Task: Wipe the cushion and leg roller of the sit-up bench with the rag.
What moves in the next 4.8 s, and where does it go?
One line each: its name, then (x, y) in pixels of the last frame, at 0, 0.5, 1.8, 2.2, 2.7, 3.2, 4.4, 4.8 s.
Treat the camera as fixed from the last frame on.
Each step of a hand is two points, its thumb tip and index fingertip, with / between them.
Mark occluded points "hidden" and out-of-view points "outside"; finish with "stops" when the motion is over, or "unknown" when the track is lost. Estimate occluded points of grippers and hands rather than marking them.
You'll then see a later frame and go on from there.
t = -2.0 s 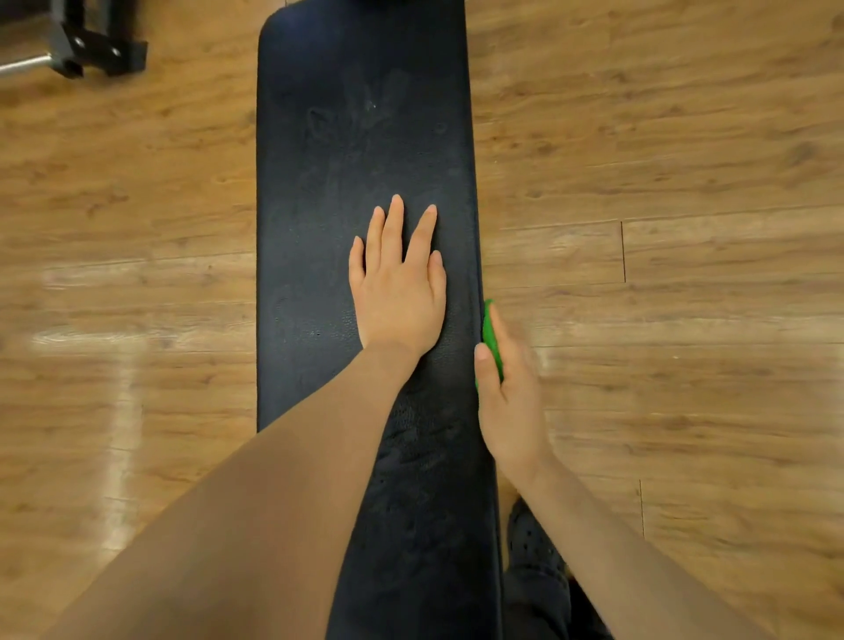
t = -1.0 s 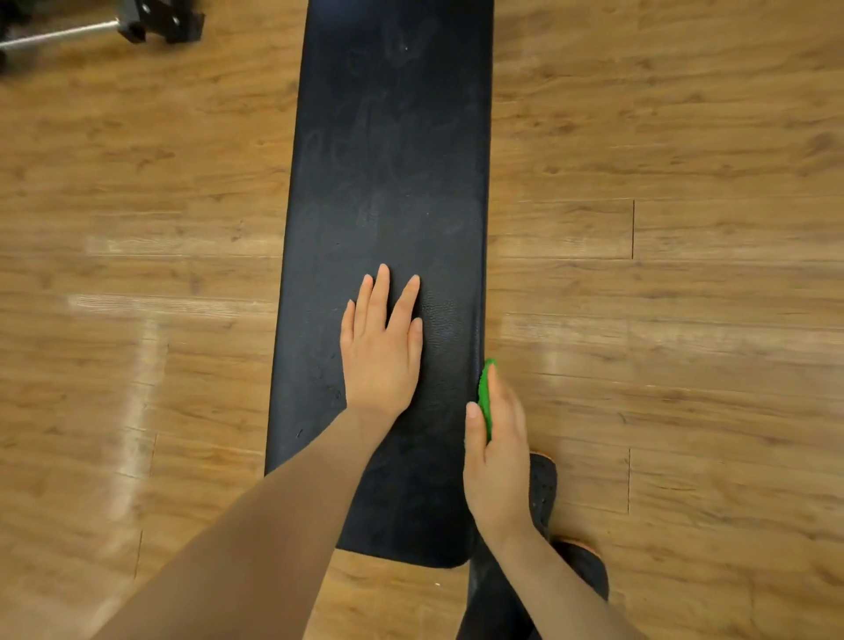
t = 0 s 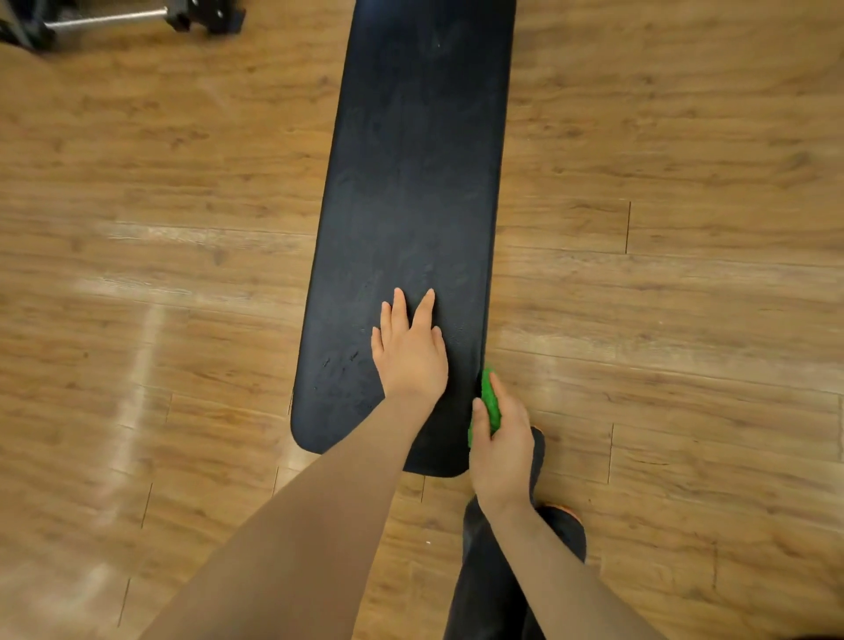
green rag: (488, 401) (585, 71) outside outside outside outside outside outside
left hand: (431, 324)/(423, 286) (360, 81)/(318, 18) outside outside outside outside outside outside
right hand: (479, 399)/(493, 368) (565, 86)/(575, 21) outside outside outside outside outside outside

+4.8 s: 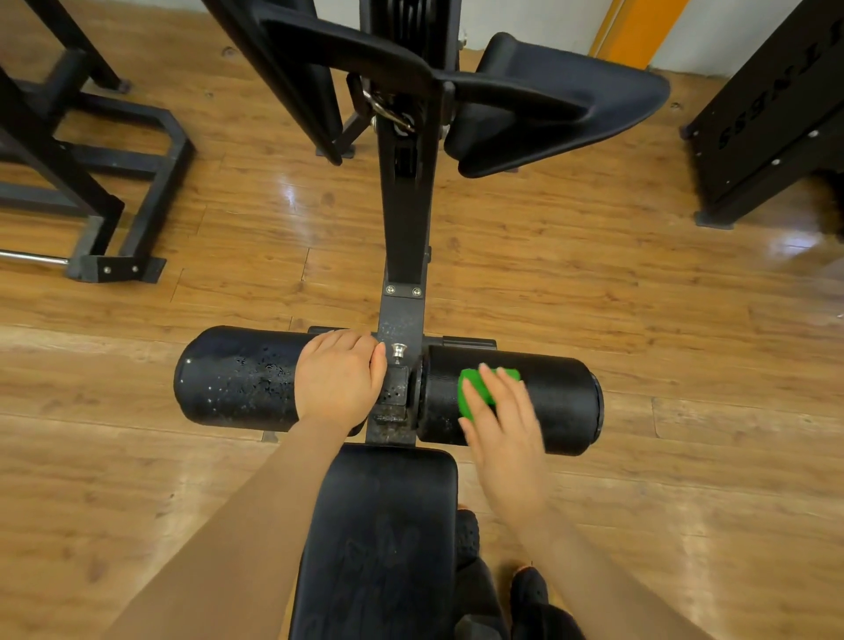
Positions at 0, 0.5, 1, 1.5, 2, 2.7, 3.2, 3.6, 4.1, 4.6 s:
green rag: (480, 389) (467, 390) (544, 404) (325, 366) (334, 370) (295, 364) (371, 358) (323, 367) (247, 338) (247, 347)
left hand: (374, 342)/(367, 351) (372, 341)/(365, 349) (374, 341)/(367, 347) (254, 347)/(263, 333) (308, 336)/(314, 322) (289, 355)/(299, 337) (380, 347)/(374, 344) (314, 344)/(324, 339) (239, 346)/(248, 334) (240, 349)/(249, 335)
right hand: (468, 416)/(473, 376) (455, 421)/(452, 376) (534, 415)/(536, 377) (320, 379)/(317, 337) (360, 352)/(365, 316) (424, 366)/(431, 351) (423, 365)/(431, 351) (422, 364)/(430, 351) (387, 387)/(390, 352) (321, 456)/(340, 354)

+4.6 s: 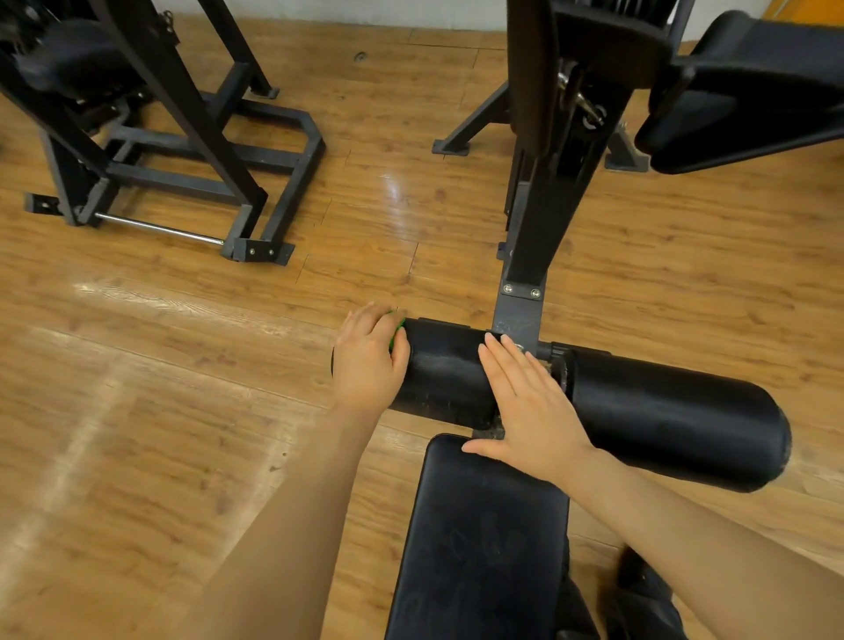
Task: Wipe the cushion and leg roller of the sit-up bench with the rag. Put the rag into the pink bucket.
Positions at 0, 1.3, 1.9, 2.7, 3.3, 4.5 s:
green rag: (398, 330) (482, 347) (376, 322) (509, 358) outside hidden
left hand: (394, 331)/(398, 319) (485, 372)/(493, 350) (380, 314)/(382, 306) (510, 366)/(516, 331) outside unknown
right hand: (460, 443)/(484, 347) (551, 361)/(554, 362) (552, 364)/(553, 365) (658, 376)/(653, 353) outside unknown

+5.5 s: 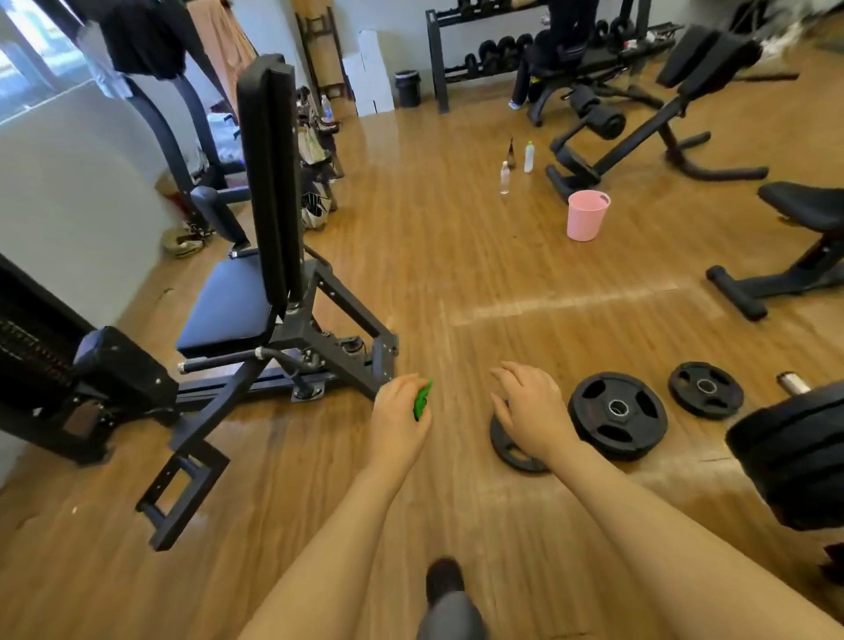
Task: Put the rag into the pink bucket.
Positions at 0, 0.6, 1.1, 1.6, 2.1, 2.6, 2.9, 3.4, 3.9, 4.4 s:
green rag: (422, 400) (452, 218) (493, 164) (555, 104) (577, 92) (574, 93) (588, 100) (620, 105) (606, 156) (593, 192)
left hand: (424, 407)/(425, 380) (455, 220)/(458, 209) (496, 167)/(499, 158) (557, 107)/(557, 100) (578, 93)/(578, 87) (577, 94)/(572, 90) (591, 99)/(584, 98) (622, 103)/(614, 105) (607, 155)/(599, 157) (592, 186)/(584, 194)
right hand: (495, 394)/(493, 373) (502, 222)/(507, 214) (533, 168)/(537, 163) (592, 98)/(593, 99) (606, 79)/(603, 76) (599, 81)/(593, 80) (606, 91)/(598, 89) (622, 98)/(613, 99) (607, 150)/(600, 150) (593, 192)/(585, 193)

